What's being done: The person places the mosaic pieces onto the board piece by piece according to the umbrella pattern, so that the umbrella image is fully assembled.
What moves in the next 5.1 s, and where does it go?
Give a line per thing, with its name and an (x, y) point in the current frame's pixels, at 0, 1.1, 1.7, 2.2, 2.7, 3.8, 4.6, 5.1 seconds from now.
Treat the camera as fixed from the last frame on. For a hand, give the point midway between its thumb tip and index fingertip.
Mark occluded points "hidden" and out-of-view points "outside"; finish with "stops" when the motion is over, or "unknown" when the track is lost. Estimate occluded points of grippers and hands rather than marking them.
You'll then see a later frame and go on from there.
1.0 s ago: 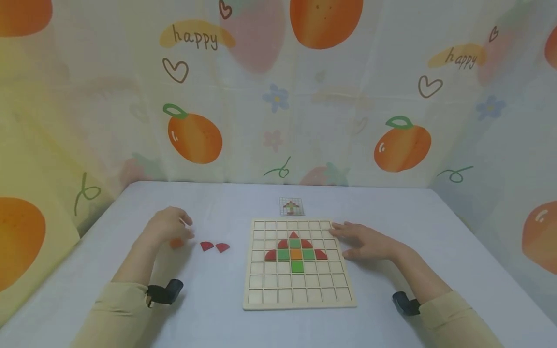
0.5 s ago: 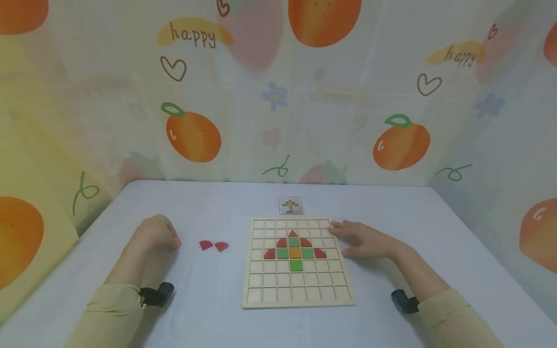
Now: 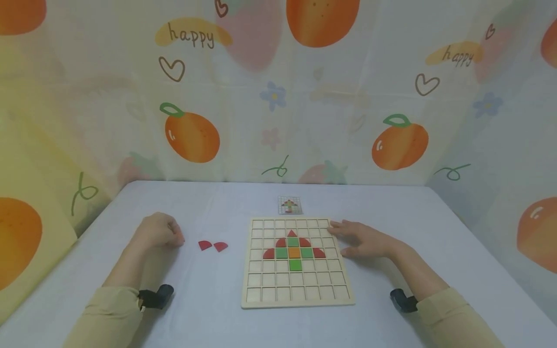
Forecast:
orange square mosaic tile: (180, 241) (249, 232) (282, 256) (296, 272) (296, 277) stops
left hand: (176, 239) (246, 230) (278, 250) (290, 265) (293, 270) (275, 257) (218, 244) (218, 247)

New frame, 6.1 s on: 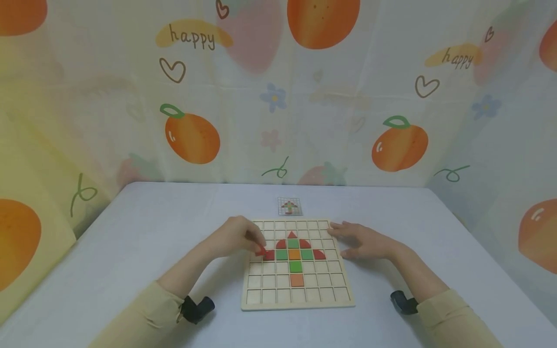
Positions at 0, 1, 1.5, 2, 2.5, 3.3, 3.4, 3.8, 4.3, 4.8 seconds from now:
red quarter-circle mosaic tile: (260, 252) (298, 291) stops
left hand: (259, 247) (299, 283) (303, 287) (301, 289) (301, 286) (223, 233) (214, 235) (202, 248) stops

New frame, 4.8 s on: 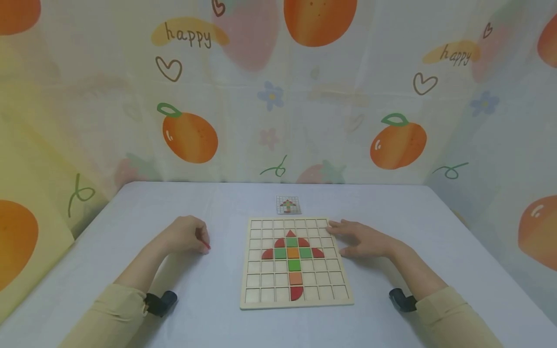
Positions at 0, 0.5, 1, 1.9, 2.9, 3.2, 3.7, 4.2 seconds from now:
red quarter-circle mosaic tile: (207, 246) (223, 242) (253, 259) (282, 290) stops
left hand: (203, 247) (221, 245) (251, 256) (277, 284) (278, 288) stops

